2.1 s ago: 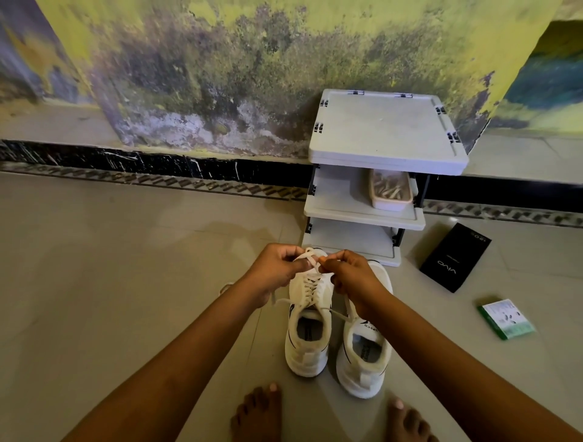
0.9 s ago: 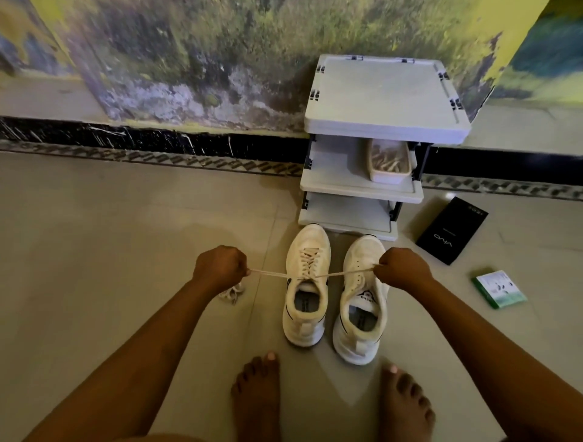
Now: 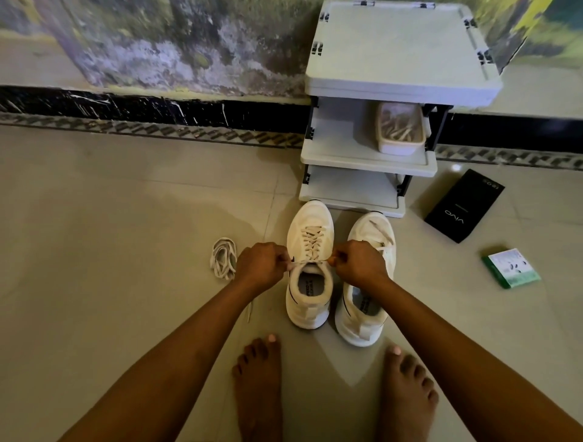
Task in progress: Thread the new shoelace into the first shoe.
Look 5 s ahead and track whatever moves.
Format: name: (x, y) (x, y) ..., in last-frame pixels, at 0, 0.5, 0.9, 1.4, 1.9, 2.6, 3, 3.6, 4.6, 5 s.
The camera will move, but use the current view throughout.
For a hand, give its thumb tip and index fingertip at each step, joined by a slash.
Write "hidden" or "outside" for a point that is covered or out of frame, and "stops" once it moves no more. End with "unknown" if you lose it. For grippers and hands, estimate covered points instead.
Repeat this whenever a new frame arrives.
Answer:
white shoelace: (311, 256) (309, 245) (308, 243) (308, 243) (309, 251) (308, 249) (308, 251) (309, 250) (307, 255) (307, 264)
left hand: (292, 259)/(288, 262) (290, 224)/(298, 230) (300, 237)/(305, 228) (307, 247)/(308, 237) (306, 255)/(313, 247) (297, 244)/(303, 245) (301, 254)/(308, 256) (318, 269)/(314, 260) (289, 236)/(292, 235) (251, 256)/(252, 256)
right hand: (331, 258)/(333, 260) (331, 221)/(324, 231) (320, 239)/(309, 234) (310, 246)/(312, 227) (311, 252)/(308, 253) (309, 251)/(316, 255) (312, 251)/(318, 251) (318, 248)/(321, 247) (325, 252)/(325, 255) (346, 266)/(348, 263)

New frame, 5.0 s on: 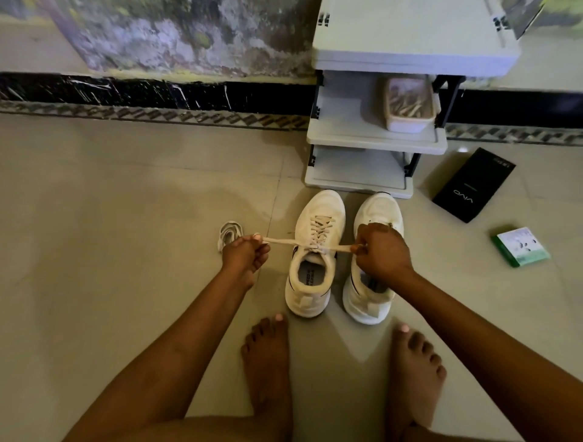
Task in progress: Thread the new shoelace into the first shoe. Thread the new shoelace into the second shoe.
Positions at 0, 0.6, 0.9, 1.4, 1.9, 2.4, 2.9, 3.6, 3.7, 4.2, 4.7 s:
white sneaker (left foot): (314, 254) (315, 252) (315, 252) (315, 252) (315, 252) (304, 248) (284, 248) (290, 247) stops
white shoelace: (316, 242) (317, 245) (317, 244) (317, 244) (314, 245) (302, 239) (285, 240) stops
white shoelace: (230, 235) (230, 235) (230, 235) (230, 235) (230, 235) (230, 235) (229, 238) (290, 146) (330, 106) hidden outside
left hand: (259, 238)/(260, 238) (253, 245)/(255, 246) (255, 244)/(258, 243) (257, 244)/(262, 242) (266, 243)/(269, 239) (296, 259)/(289, 233) (237, 252)/(233, 237) (301, 150)/(303, 153) (330, 107)/(330, 111) outside outside
right hand: (354, 246)/(356, 243) (359, 247)/(358, 241) (357, 248)/(356, 240) (356, 244)/(357, 242) (344, 246)/(345, 231) (303, 253)/(308, 225) (279, 236)/(278, 221) (319, 183)/(319, 173) (353, 145)/(349, 140) outside outside

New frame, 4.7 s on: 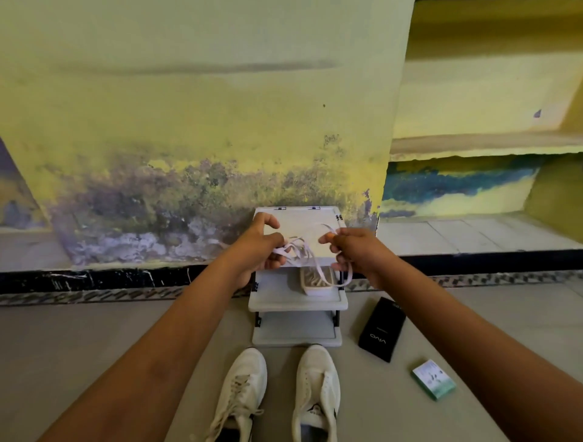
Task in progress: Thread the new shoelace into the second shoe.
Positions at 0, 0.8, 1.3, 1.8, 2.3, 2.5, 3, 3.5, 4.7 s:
white shoelace: (308, 257) (306, 272) (303, 309) (297, 294) (294, 297) (290, 276) (315, 289) (319, 288) (292, 309)
left hand: (284, 239)/(284, 232) (277, 236)/(288, 243) (273, 235)/(281, 234) (292, 247)/(301, 236) (296, 264)/(299, 266) (251, 300)/(246, 294) (313, 264)/(317, 256) (292, 270)/(293, 250) (284, 227)/(285, 216)
right hand: (329, 237)/(319, 244) (332, 248)/(321, 258) (329, 236)/(317, 248) (312, 239)/(301, 248) (319, 248)/(320, 267) (328, 237)/(328, 257) (319, 239)/(315, 256) (326, 247)/(312, 252) (314, 237)/(312, 246)

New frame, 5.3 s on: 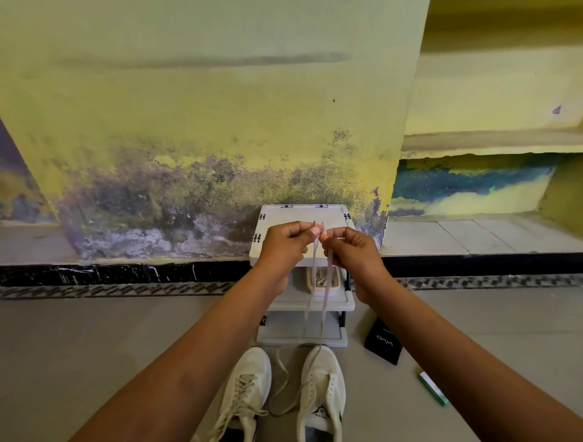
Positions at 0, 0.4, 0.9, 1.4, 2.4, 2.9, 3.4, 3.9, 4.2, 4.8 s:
white shoelace: (314, 314) (316, 314) (314, 311) (327, 282) (296, 282) (290, 291) (332, 339) (353, 353) (367, 358) (373, 349)
left hand: (317, 226)/(323, 223) (318, 230)/(324, 227) (320, 230)/(327, 230) (213, 265)/(218, 251) (266, 277)/(264, 280) (240, 284)/(233, 290) (281, 267)/(284, 273) (351, 257)/(371, 260) (341, 257)/(356, 255) (342, 253)/(333, 250)
right hand: (320, 235)/(320, 239) (321, 234)/(317, 241) (320, 232)/(306, 248) (362, 279)/(370, 289) (343, 291)/(347, 304) (384, 316)/(386, 320) (436, 305)/(429, 298) (352, 266)/(344, 270) (350, 263)/(353, 273) (348, 260)/(339, 265)

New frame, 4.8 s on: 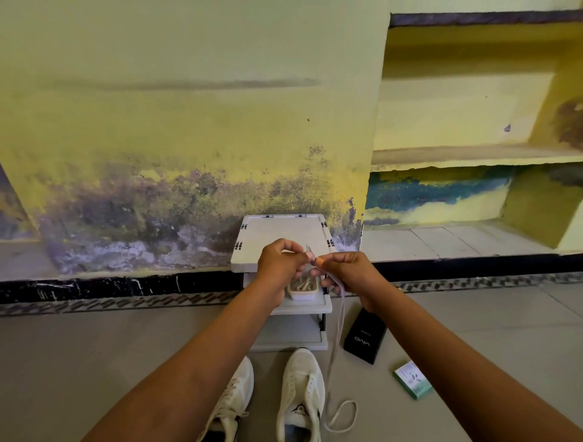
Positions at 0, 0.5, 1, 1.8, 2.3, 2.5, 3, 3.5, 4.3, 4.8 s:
white sneaker (right foot): (302, 406) (302, 406) (302, 406) (302, 406) (302, 406) (302, 406) (298, 410) (298, 413) (297, 420) (295, 422)
white shoelace: (339, 337) (329, 339) (300, 335) (339, 353) (329, 385) (334, 405) (340, 406) (341, 410) (341, 400) (334, 399)
left hand: (311, 253)/(303, 251) (305, 261)/(306, 257) (294, 266)/(293, 259) (285, 291)/(285, 286) (300, 329)/(299, 322) (302, 373)/(295, 359) (286, 373)/(291, 373) (286, 378)/(293, 376) (289, 387)/(292, 380) (292, 387)/(291, 379)
right hand: (316, 259)/(309, 264) (305, 269)/(308, 269) (300, 277)/(294, 278) (378, 296)/(376, 284) (309, 332)/(302, 338) (309, 361)/(307, 364) (298, 373)/(299, 374) (296, 379)/(296, 381) (297, 385)/(294, 385) (294, 390)/(292, 386)

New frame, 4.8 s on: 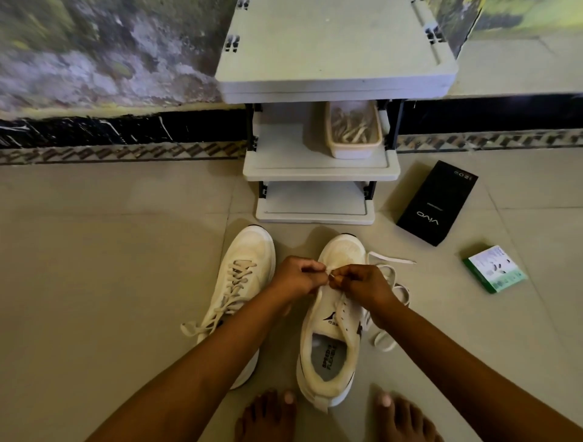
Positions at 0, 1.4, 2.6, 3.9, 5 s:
white shoelace: (387, 296) (322, 257) (310, 259) (343, 275) (344, 260)
left hand: (328, 276)/(326, 264) (290, 190)/(296, 192) (284, 232)/(270, 218) (307, 261)/(305, 250) (307, 201)/(320, 199)
right hand: (330, 279)/(328, 275) (329, 277)/(337, 245) (331, 291)/(342, 246) (384, 276)/(387, 254) (359, 255)/(357, 263)

